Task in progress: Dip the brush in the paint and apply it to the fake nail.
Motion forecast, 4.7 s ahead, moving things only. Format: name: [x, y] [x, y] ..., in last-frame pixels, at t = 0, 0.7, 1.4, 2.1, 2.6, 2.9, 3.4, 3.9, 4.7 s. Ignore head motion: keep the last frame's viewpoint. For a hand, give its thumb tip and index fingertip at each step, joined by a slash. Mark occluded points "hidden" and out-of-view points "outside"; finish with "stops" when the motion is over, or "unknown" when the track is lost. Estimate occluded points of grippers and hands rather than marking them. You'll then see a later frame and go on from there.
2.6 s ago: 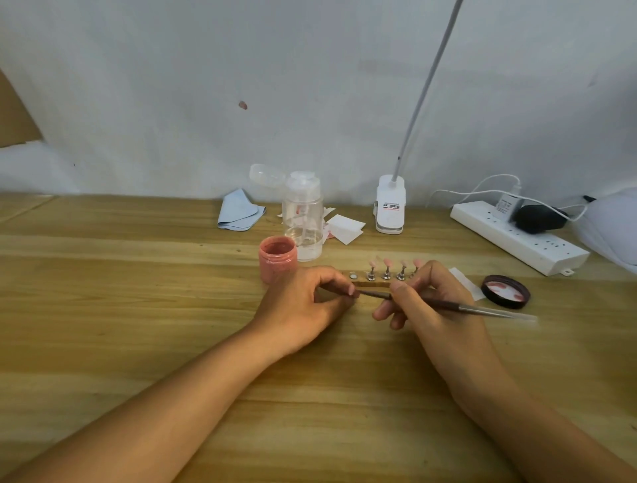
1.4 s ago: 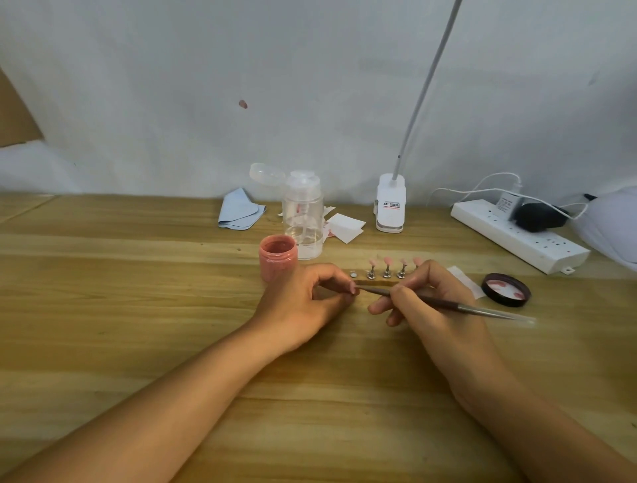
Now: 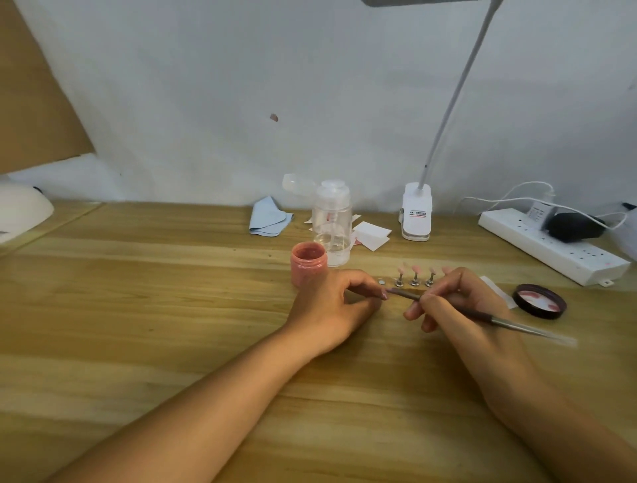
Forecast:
nail art brush: [480, 316] [513, 315] [486, 312] [477, 311] [478, 312] [480, 313] [515, 313] [455, 314] [467, 312]
wooden stand with pink fake nails: [410, 288] [410, 288] [410, 288] [410, 288] [410, 288] [410, 288] [410, 288] [410, 288] [426, 295]
fake nail on a metal peg: [384, 294] [390, 300] [381, 297] [381, 295] [380, 295] [381, 295] [383, 295] [389, 283] [403, 292]
left hand: [377, 301]/[385, 297] [384, 306]/[387, 302] [382, 308]/[384, 303] [384, 306]/[387, 299] [383, 303]/[385, 297] [383, 302]/[386, 297] [388, 304]/[391, 296] [392, 288]/[398, 280] [412, 299]/[400, 288]
right hand: [421, 298]/[423, 300] [451, 287]/[452, 295] [434, 285]/[443, 305] [427, 287]/[436, 305] [427, 287]/[436, 307] [429, 286]/[436, 306] [464, 274]/[466, 287] [410, 311]/[426, 278] [408, 306]/[441, 276]

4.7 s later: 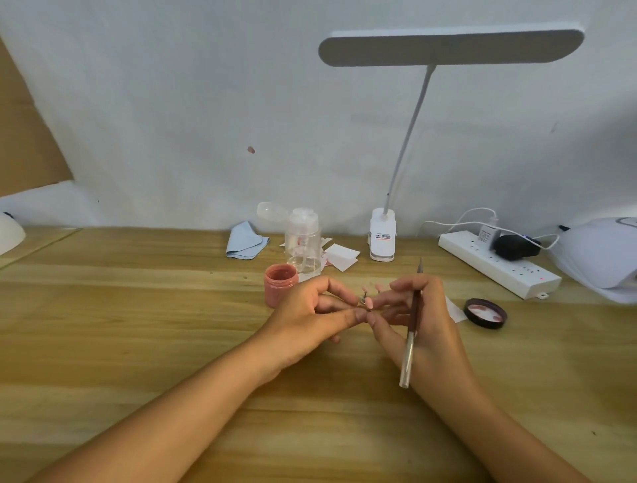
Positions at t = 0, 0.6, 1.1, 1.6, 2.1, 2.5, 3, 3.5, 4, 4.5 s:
nail art brush: [412, 324] [429, 323] [367, 287] [360, 291] [428, 295] [504, 311] [512, 306] [437, 297] [430, 299] [453, 313]
pink gel paint jar: [281, 283] [278, 283] [277, 283] [283, 284] [296, 287] [304, 284] [294, 282] [306, 289] [295, 279] [295, 279]
wooden stand with pink fake nails: [378, 310] [364, 303] [359, 303] [359, 304] [378, 305] [378, 305] [378, 305] [378, 305] [373, 301] [374, 307]
fake nail on a metal peg: [362, 308] [337, 278] [341, 284] [344, 289] [348, 295] [348, 295] [348, 295] [348, 295] [344, 294] [346, 306]
left hand: [366, 314]/[356, 304] [341, 273]/[330, 276] [301, 300]/[268, 267] [299, 301]/[275, 274] [310, 305]/[286, 274] [321, 305]/[296, 270] [310, 300]/[290, 260] [308, 302]/[308, 264] [350, 311]/[339, 275] [350, 319]/[348, 305]
right hand: [363, 320]/[390, 292] [377, 314]/[405, 302] [348, 292]/[357, 273] [341, 294]/[356, 274] [406, 255]/[386, 241] [452, 313]/[488, 297] [468, 298]/[494, 291] [405, 313]/[426, 276] [414, 302]/[420, 275] [430, 270]/[430, 257]

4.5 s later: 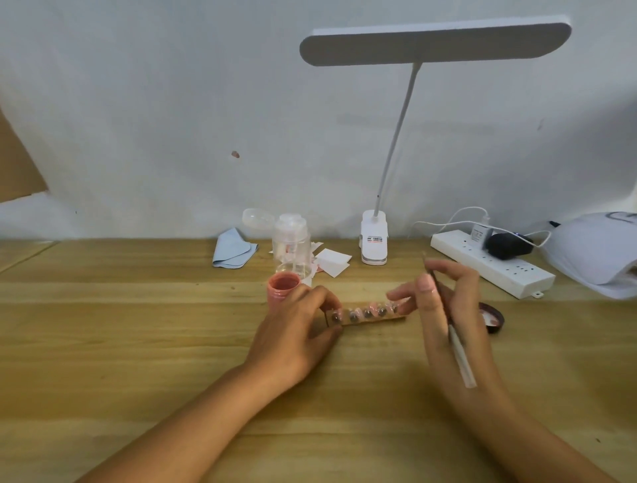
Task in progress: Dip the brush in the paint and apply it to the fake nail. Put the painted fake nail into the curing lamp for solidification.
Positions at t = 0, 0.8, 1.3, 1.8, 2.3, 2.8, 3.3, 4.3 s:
nail art brush: [449, 322] [420, 349] [421, 349] [477, 332] [448, 345] [484, 317] [489, 320] [444, 311]
pink gel paint jar: [283, 289] [283, 289] [283, 289] [283, 289] [283, 289] [283, 289] [283, 289] [363, 315]
black jar lid: [491, 318] [491, 318] [491, 318] [491, 318] [491, 318] [484, 317] [478, 316] [407, 306]
left hand: [342, 328]/[340, 314] [338, 328]/[338, 313] [339, 328]/[338, 313] [336, 328]/[337, 311] [336, 330]/[336, 314] [337, 324]/[335, 306] [349, 318]/[334, 280] [384, 340]/[359, 283]
right hand: [423, 277]/[423, 261] [371, 331]/[382, 324] [375, 329]/[384, 322] [431, 296]/[443, 293] [401, 326]/[413, 321] [450, 277]/[454, 269] [459, 315]/[492, 296] [380, 333]/[409, 276]

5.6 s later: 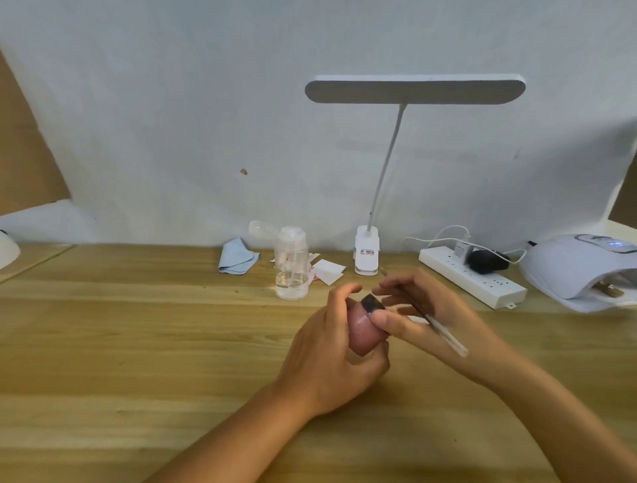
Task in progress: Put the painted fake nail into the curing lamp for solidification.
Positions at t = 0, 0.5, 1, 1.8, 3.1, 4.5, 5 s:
nail art brush: [425, 314] [432, 311] [416, 310] [372, 244] [385, 308] stops
pink gel paint jar: [363, 329] [372, 322] [364, 317] [346, 257] [322, 274] stops
black jar lid: [374, 308] [383, 307] [374, 303] [353, 241] [322, 261] stops
wooden stand with pink fake nails: hidden hidden hidden [353, 316] [356, 313] outside [631, 295]
left hand: [390, 347]/[368, 281] [396, 340]/[369, 274] [397, 333]/[362, 270] [338, 323]/[311, 281] [331, 319]/[334, 303] [549, 320]/[527, 339] [564, 328]/[535, 329]
right hand: [374, 312]/[379, 294] [382, 298]/[386, 294] [374, 304]/[379, 288] [345, 248]/[360, 225] [404, 310]/[380, 301] outside [634, 306]/[633, 318]

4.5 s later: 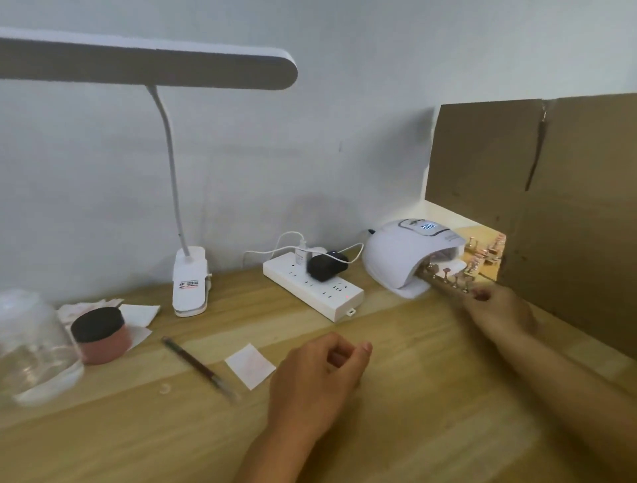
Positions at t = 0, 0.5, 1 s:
wooden stand with pink fake nails: [451, 285] [442, 276] [438, 276]
left hand: [371, 340]/[358, 362] [381, 352]/[363, 350] [380, 350]/[365, 347]
right hand: [460, 291]/[460, 295] [447, 285]/[448, 295] [429, 278]/[441, 278]

